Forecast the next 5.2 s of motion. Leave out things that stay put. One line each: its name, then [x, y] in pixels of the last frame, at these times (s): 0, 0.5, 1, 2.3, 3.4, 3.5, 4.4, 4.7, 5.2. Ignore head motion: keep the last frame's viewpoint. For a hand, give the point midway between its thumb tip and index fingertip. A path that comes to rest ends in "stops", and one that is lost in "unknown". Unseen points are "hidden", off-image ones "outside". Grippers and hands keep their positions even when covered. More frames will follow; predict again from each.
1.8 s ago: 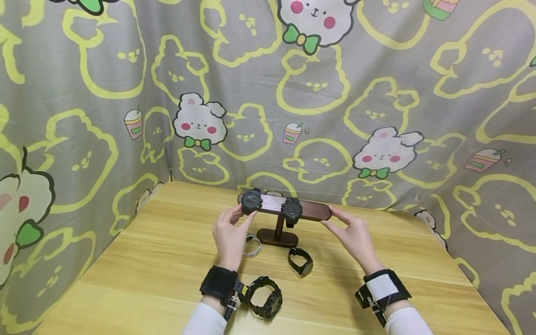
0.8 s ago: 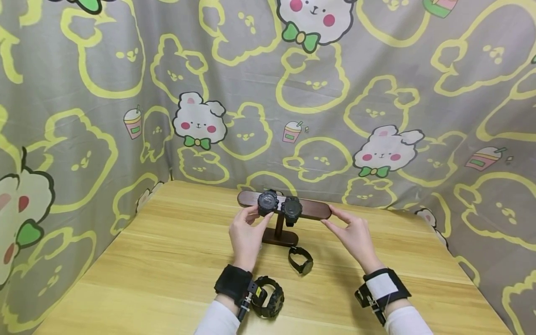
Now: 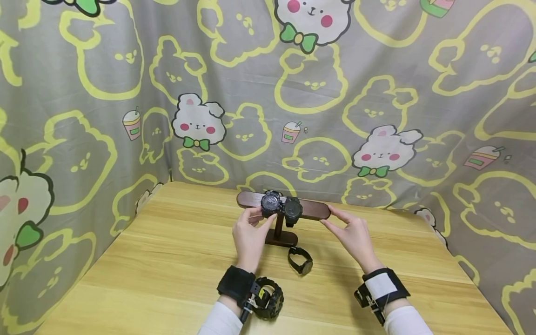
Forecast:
left hand: [275, 213] [277, 216] [277, 216] [271, 229] [262, 259] [262, 260] [261, 263] [261, 263] [266, 261]
right hand: [332, 214] [332, 214] [332, 214] [337, 225] [318, 264] [317, 265] [309, 265] stops

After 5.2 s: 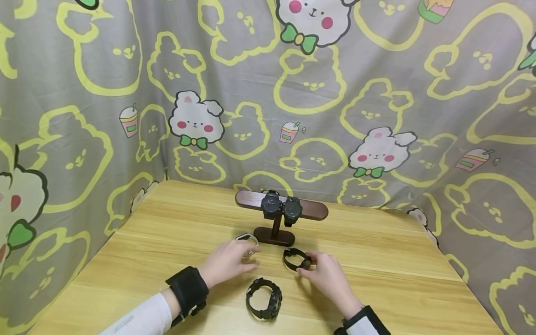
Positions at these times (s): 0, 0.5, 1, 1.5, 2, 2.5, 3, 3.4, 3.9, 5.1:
black watch with slim strap: [296, 260] [291, 262] [286, 264] [282, 266] [281, 263] [280, 264] [283, 256] [285, 254] [287, 253] [294, 252]
left hand: [265, 260] [273, 255] [280, 256] [284, 258] [283, 254] [282, 251] [283, 243] [282, 241] [285, 241] [295, 247]
right hand: [307, 265] [301, 265] [295, 266] [291, 266] [292, 263] [295, 271] [294, 274] [293, 270] [294, 265] [301, 263]

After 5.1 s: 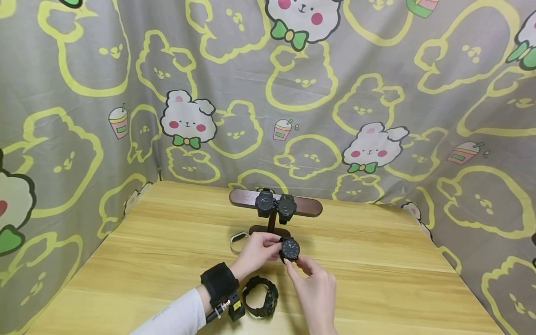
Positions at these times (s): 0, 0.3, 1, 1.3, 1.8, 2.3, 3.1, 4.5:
black watch with slim strap: [289, 249] [292, 248] [311, 241] [321, 238] [328, 233] [332, 228] [331, 213] [313, 208]
left hand: [290, 245] [291, 244] [271, 239] [257, 227] [239, 205] [239, 199] stops
right hand: [296, 260] [300, 260] [319, 254] [328, 250] [335, 245] [339, 238] [337, 222] [316, 217]

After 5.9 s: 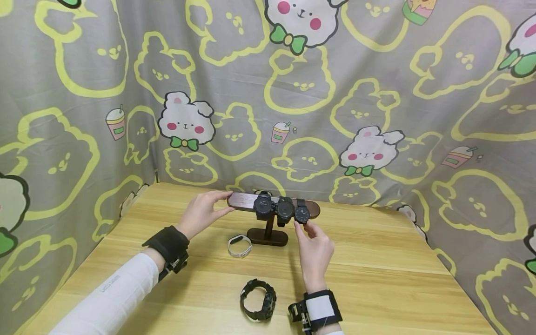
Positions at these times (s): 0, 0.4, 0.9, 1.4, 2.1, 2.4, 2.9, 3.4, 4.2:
left hand: [237, 202] [237, 202] [237, 202] [237, 202] [237, 201] [236, 202] [231, 218] [236, 248] [248, 289]
right hand: [305, 223] [305, 224] [305, 223] [309, 225] [319, 227] [321, 229] [319, 239] [306, 255] [299, 268]

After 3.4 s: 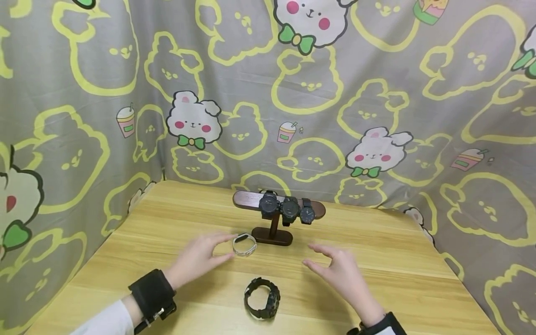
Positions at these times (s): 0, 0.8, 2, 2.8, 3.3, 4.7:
chunky black watch: [263, 299] [262, 299] [260, 303] [263, 291] [265, 292] [265, 273]
left hand: [241, 247] [253, 287] [256, 293] [259, 287] [262, 289] [257, 274]
right hand: [311, 255] [304, 268] [302, 270] [288, 278] [279, 283] [275, 264]

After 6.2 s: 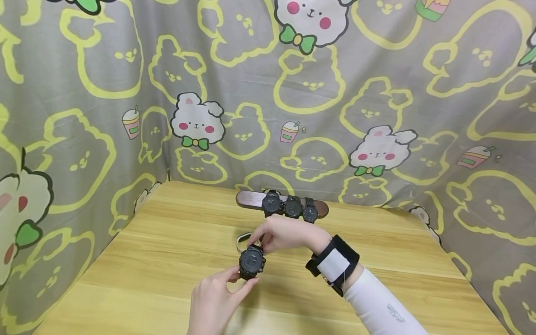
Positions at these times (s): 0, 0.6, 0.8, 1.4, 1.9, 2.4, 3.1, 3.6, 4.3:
chunky black watch: [251, 262] [243, 253] [239, 248] [225, 231] [219, 220] [218, 213] [219, 208] [221, 204] [228, 201]
left hand: [257, 276] [246, 268] [241, 263] [228, 248] [224, 236] [223, 227] [224, 221] [226, 217] [233, 213]
right hand: [260, 251] [256, 243] [262, 237] [299, 224] [328, 214] [336, 212] [331, 211] stops

